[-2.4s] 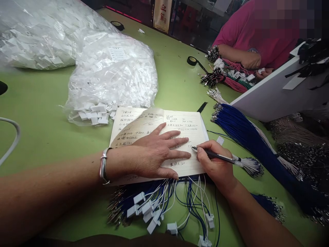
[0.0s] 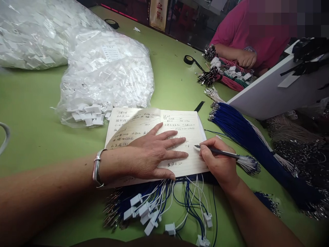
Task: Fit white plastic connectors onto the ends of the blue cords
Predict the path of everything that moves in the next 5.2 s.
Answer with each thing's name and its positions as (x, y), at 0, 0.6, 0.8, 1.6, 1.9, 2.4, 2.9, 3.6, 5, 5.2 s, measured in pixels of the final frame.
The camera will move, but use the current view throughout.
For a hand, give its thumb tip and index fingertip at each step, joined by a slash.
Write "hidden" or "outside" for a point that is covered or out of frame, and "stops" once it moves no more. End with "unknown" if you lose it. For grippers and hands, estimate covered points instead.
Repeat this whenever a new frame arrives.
black and white pen: (218, 151) (210, 156) (209, 155) (210, 154) (210, 153) (209, 154) (209, 154) (211, 153) stops
right hand: (202, 146)/(202, 150) (194, 149)/(194, 153) (193, 149)/(193, 154) (194, 149)/(195, 153) (194, 149)/(195, 153) (194, 149)/(194, 153) (194, 149)/(194, 153) (195, 148)/(196, 153) stops

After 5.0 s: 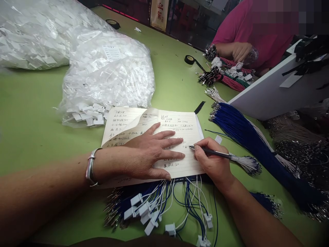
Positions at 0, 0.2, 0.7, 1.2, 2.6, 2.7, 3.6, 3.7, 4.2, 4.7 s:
black and white pen: (211, 152) (212, 152) (212, 151) (211, 153) (213, 152) (213, 151) (215, 151) (214, 151) (215, 152) (218, 155)

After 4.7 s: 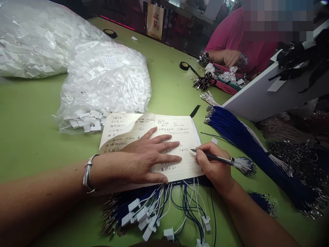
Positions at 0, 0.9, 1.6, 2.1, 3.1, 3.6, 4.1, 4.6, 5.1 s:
left hand: (167, 181)/(182, 161) (167, 188)/(181, 162) (166, 181)/(182, 161) (167, 181)/(182, 161) (166, 180)/(181, 161) (166, 164)/(173, 155) (167, 177)/(177, 155) (162, 150)/(176, 142) (164, 152)/(156, 152)

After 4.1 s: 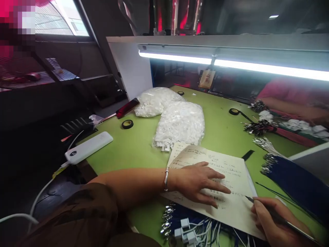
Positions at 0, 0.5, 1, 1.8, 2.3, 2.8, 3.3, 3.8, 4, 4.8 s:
black and white pen: (278, 218) (283, 217) (284, 219) (271, 219) (267, 217) stops
left hand: (218, 209)/(228, 193) (214, 181)/(228, 178) (215, 184)/(207, 182) (217, 201)/(222, 186) (216, 197)/(221, 186) (215, 199)/(225, 192) stops
right hand: (254, 202)/(254, 203) (256, 200)/(256, 203) (258, 199)/(256, 201) (246, 203)/(246, 204) (243, 200)/(244, 206) stops

